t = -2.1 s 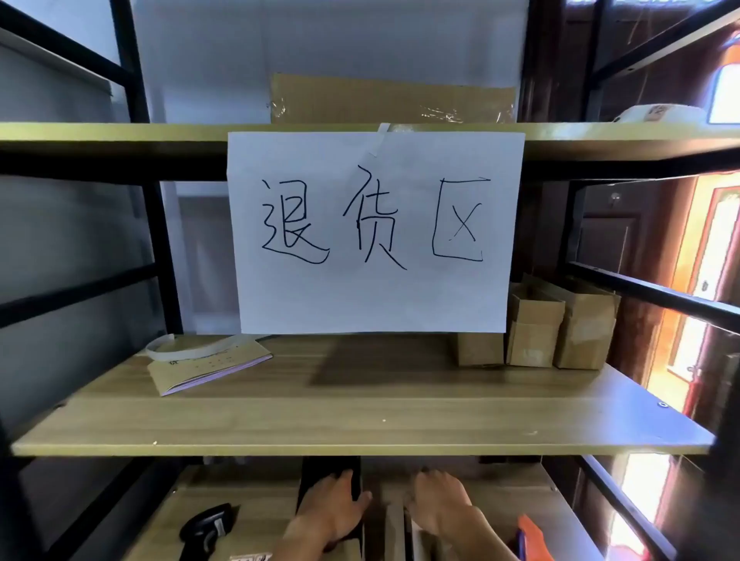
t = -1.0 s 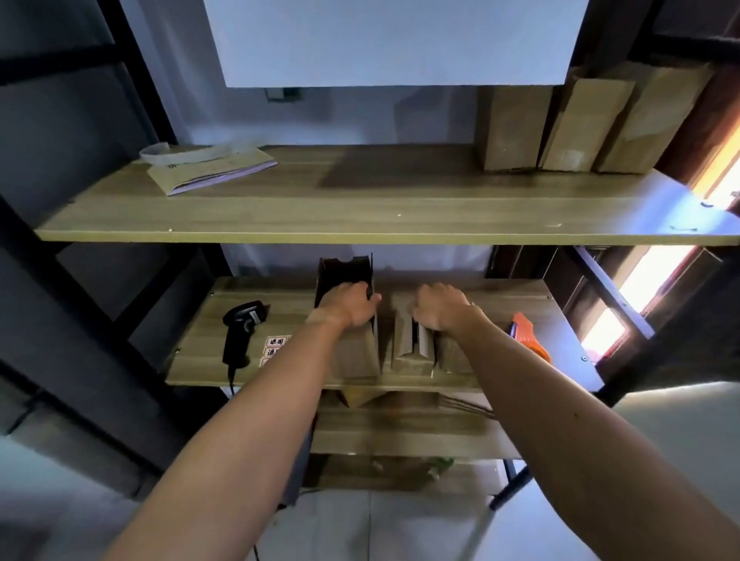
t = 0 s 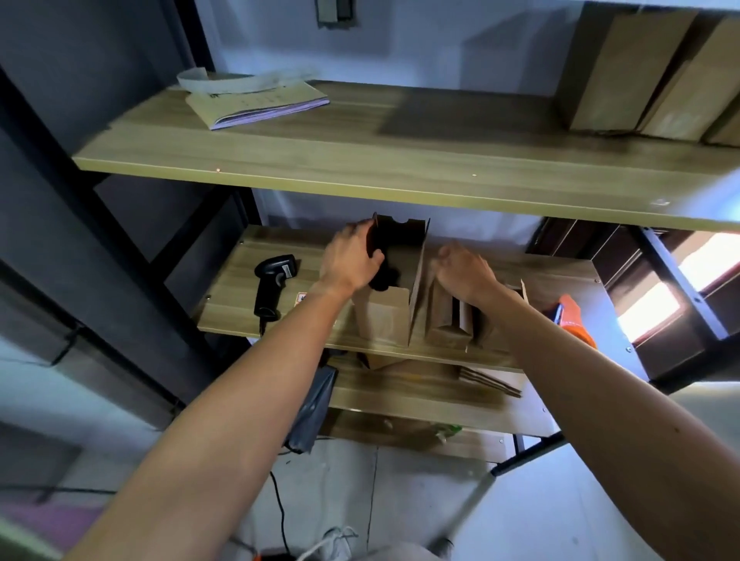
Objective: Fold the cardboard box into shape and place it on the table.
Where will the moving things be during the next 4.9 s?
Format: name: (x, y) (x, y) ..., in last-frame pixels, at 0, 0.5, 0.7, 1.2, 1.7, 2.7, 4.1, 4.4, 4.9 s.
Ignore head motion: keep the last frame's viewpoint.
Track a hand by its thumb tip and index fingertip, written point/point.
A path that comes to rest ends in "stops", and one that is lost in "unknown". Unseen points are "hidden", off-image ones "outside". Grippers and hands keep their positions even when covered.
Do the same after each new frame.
left hand: (379, 251)/(367, 219) (382, 275)/(353, 256) (388, 276)/(374, 271) (383, 267)/(372, 269) (378, 267)/(370, 274) (372, 275)/(355, 270) (356, 281)/(354, 262) (353, 280)/(352, 276) (355, 290)/(356, 273)
right hand: (433, 257)/(436, 262) (407, 257)/(423, 242) (423, 278)/(432, 235) (431, 278)/(444, 238) (434, 272)/(445, 236) (399, 267)/(421, 230) (413, 273)/(412, 260) (406, 277)/(411, 261) (384, 309)/(411, 276)

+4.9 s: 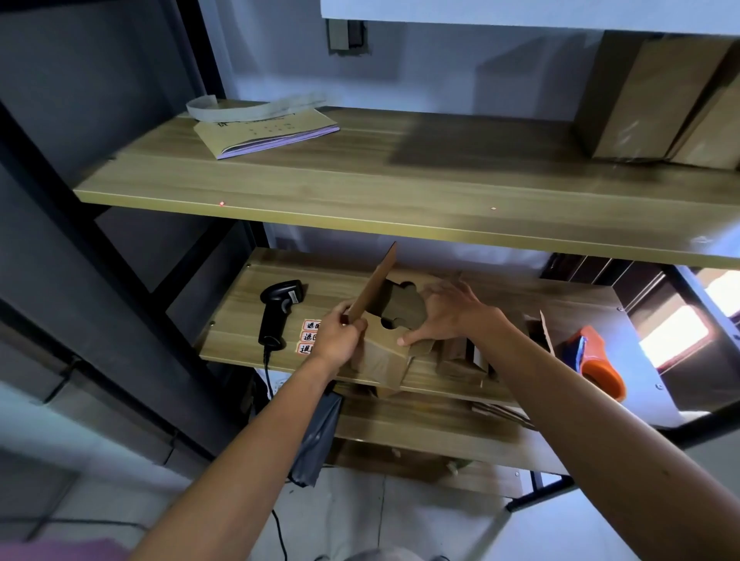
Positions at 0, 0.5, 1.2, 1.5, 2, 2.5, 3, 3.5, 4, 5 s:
cardboard box with white shipping label: (392, 325) (390, 325) (394, 321) (393, 317) (394, 319) (396, 315) (390, 327) (385, 325) (386, 342) (390, 322)
left hand: (363, 321)/(364, 304) (369, 330)/(379, 294) (390, 348)/(384, 304) (398, 363)/(385, 305) (395, 368)/(381, 306) (419, 358)/(381, 317) (390, 322)/(372, 292) (335, 279)/(342, 295) (340, 295)/(349, 314) (362, 329)/(365, 315)
right hand: (395, 344)/(422, 305) (395, 345)/(420, 303) (412, 315)/(432, 289) (398, 317)/(419, 290) (388, 333)/(396, 305) (401, 338)/(393, 307) (426, 314)/(414, 285) (441, 287)/(443, 284) (442, 310)/(428, 323) (418, 352)/(423, 351)

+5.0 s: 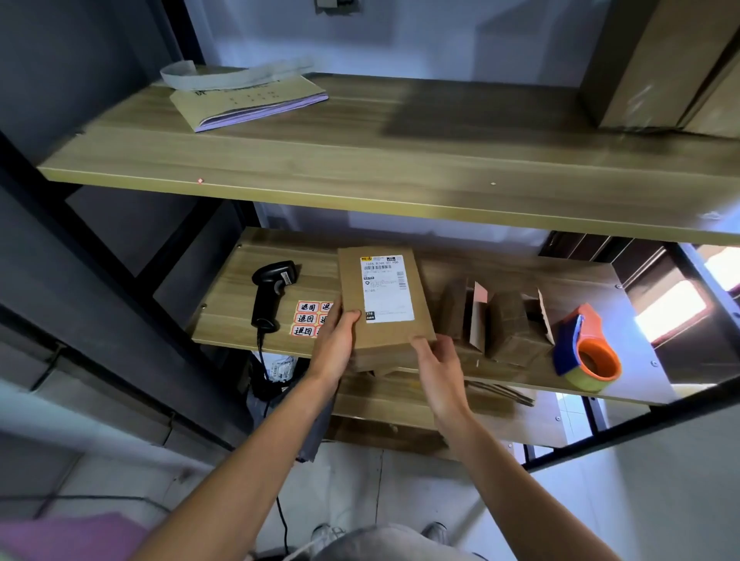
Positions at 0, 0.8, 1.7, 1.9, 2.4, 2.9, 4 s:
cardboard box with white shipping label: (385, 304) (384, 319) (386, 316) (387, 316) (386, 316) (382, 323) (365, 311)
left hand: (356, 311)/(359, 297) (352, 319)/(347, 304) (356, 306)/(358, 310) (356, 305)/(358, 311) (357, 305)/(361, 310) (394, 329)/(356, 322) (347, 338)/(349, 332)
right hand: (414, 334)/(418, 333) (404, 371)/(418, 356) (408, 344)/(417, 346) (404, 342)/(423, 339) (410, 335)/(417, 328) (406, 357)/(415, 335) (411, 343)/(405, 297)

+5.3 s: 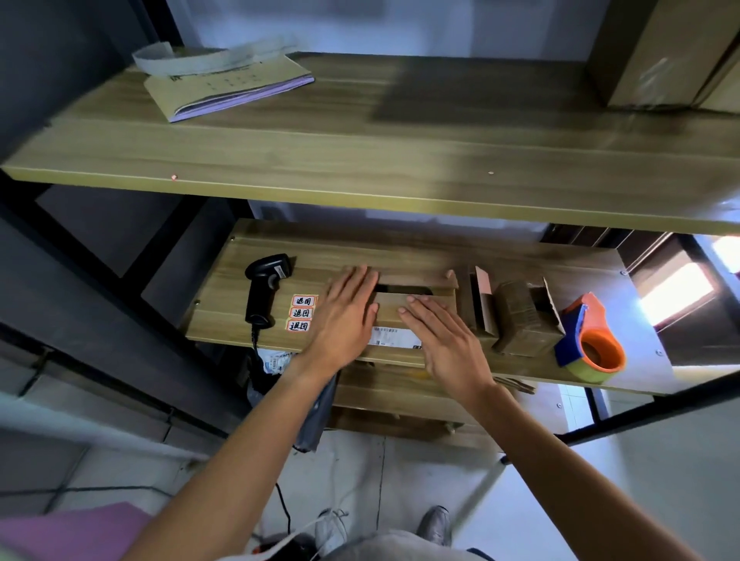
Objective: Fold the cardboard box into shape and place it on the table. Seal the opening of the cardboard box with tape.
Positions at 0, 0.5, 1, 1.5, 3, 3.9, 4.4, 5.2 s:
orange and blue tape dispenser: (590, 339) (590, 339) (590, 339) (590, 339) (600, 323) (475, 291) (437, 326) (440, 339)
left hand: (374, 301)/(371, 274) (371, 305)/(369, 286) (367, 304)/(360, 284) (388, 306)/(390, 287) (457, 309)/(453, 285) (409, 251)/(419, 266) (377, 291)/(393, 303) (390, 307)/(403, 321)
right hand: (429, 339)/(407, 307) (428, 311)/(428, 287) (429, 318)/(432, 290) (445, 327)/(438, 295) (588, 341)/(597, 345) (513, 304)/(503, 304) (477, 328)/(462, 333) (449, 305)/(446, 339)

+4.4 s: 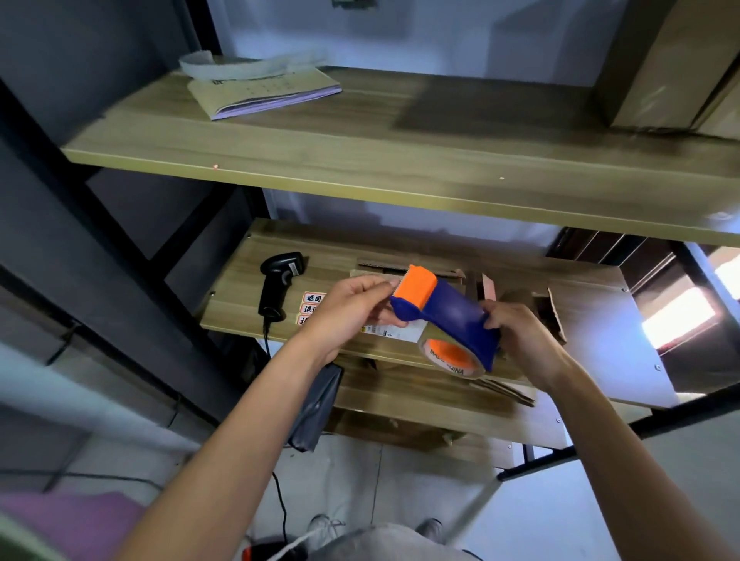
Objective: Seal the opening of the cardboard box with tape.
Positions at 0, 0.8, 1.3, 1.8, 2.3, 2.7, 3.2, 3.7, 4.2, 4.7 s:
orange and blue tape dispenser: (445, 320) (447, 334) (447, 336) (463, 316) (500, 307) (480, 270) (451, 253) (438, 261) (434, 269) (431, 272)
left hand: (391, 284)/(405, 296) (401, 300)/(413, 315) (404, 298)/(402, 312) (408, 282)/(404, 294) (376, 260)/(373, 276) (358, 237)/(354, 252) (339, 244)/(336, 238) (335, 252)/(333, 253) (336, 266)/(335, 267) (334, 273)/(336, 271)
right hand: (483, 322)/(468, 330) (458, 300)/(453, 333) (452, 303)/(456, 342) (467, 277)/(481, 326) (502, 269)/(525, 312) (469, 239)/(490, 256) (434, 225)/(456, 238) (416, 236)/(440, 246) (405, 243)/(444, 254) (402, 248)/(444, 257)

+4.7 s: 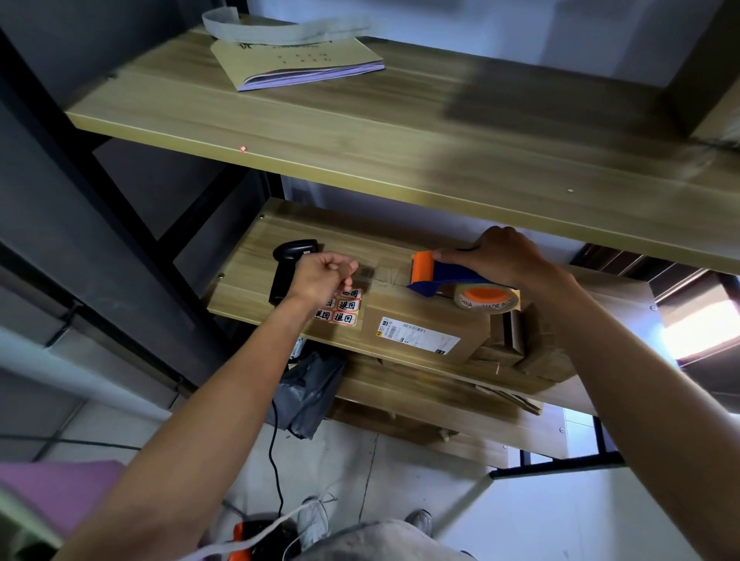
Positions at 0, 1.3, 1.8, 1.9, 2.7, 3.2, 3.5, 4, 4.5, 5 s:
orange and blue tape dispenser: (462, 280) (460, 282) (459, 281) (459, 282) (456, 281) (457, 281) (458, 282) (455, 293) (454, 300) (455, 299)
left hand: (353, 269)/(355, 267) (354, 284)/(360, 283) (366, 283)/(371, 291) (366, 281)/(371, 289) (382, 274)/(379, 273) (384, 269)/(380, 282) (390, 250)/(384, 256) (387, 262)/(385, 277) (383, 258)/(378, 262) (382, 265)/(381, 273)
right hand: (433, 252)/(475, 263) (430, 255)/(474, 265) (430, 255)/(470, 264) (429, 254)/(470, 265) (432, 253)/(472, 258) (429, 254)/(469, 258) (429, 255)/(468, 259) (423, 266)/(460, 270) (428, 271)/(459, 277) (432, 268)/(467, 285)

